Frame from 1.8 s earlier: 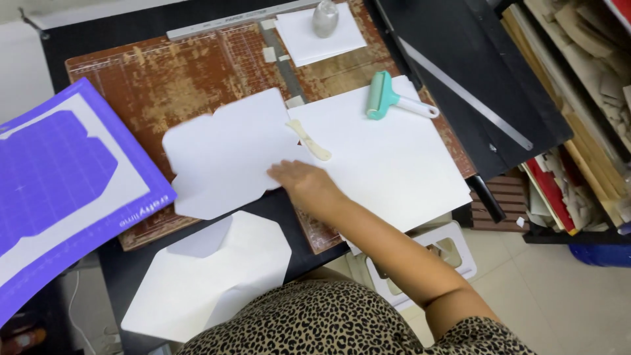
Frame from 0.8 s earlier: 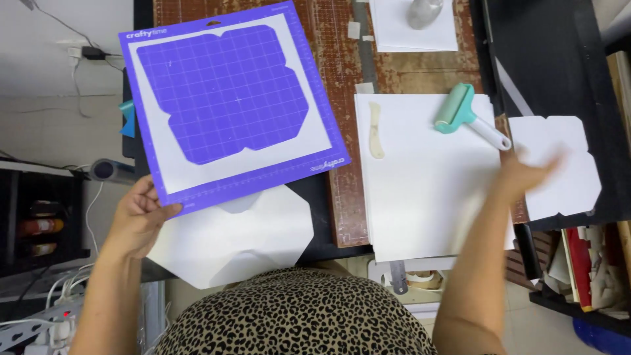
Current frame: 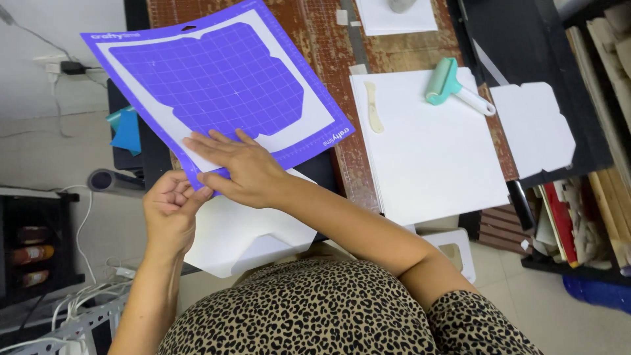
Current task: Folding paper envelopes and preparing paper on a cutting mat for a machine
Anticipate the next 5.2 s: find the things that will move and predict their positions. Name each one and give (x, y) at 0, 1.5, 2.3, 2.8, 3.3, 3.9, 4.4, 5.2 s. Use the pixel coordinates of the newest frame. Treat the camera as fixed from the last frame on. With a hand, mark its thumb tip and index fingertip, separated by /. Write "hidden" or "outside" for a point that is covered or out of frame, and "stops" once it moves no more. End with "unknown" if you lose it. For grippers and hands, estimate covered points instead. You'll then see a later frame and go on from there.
purple cutting mat: (222, 91) hidden (238, 94) stops
white paper offcut frame: (217, 87) (628, 261) (465, 303) (465, 274) (445, 262) hidden hidden hidden
large white paper sheet: (429, 144) (429, 144) (429, 144) (429, 144) (450, 147) (477, 184) (400, 253) (259, 116)
right hand: (201, 178)/(184, 145) outside (484, 328)/(484, 323) (478, 295)/(477, 289) (496, 270)/(503, 272) (558, 202)/(516, 185) (480, 237)/(471, 238) (315, 101)/(316, 73)

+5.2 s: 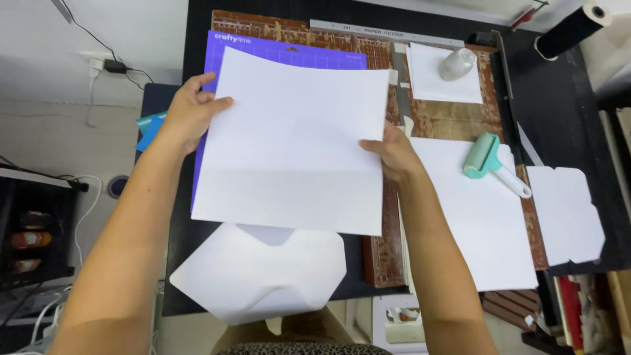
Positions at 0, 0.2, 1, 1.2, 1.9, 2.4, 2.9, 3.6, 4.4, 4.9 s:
purple cutting mat: (286, 123) (286, 123) (286, 123) (286, 123) (286, 123) (286, 123) (286, 123) (275, 127) (300, 111) (297, 110)
large white paper sheet: (294, 146) (282, 125) (282, 128) (282, 128) (281, 129) (278, 130) (266, 134) (266, 124) (302, 110) (296, 106)
teal roller with white handle: (494, 165) (494, 165) (494, 165) (494, 165) (494, 165) (494, 165) (494, 165) (494, 165) (373, 159) (346, 122)
left hand: (232, 100)/(216, 77) (222, 91)/(208, 60) (212, 86)/(209, 73) (212, 88)/(209, 74) (213, 90)/(209, 75) (215, 89)/(209, 74) (210, 90)/(208, 75) (211, 81)/(211, 71) (263, 178)/(225, 132) (260, 177)/(221, 130)
right hand: (356, 144)/(362, 117) (339, 117)/(356, 89) (344, 117)/(343, 102) (344, 115)/(342, 100) (346, 120)/(345, 106) (342, 117)/(342, 100) (278, 76)/(291, 52) (458, 164)/(475, 126) (385, 172)/(374, 154) (351, 149)/(349, 116)

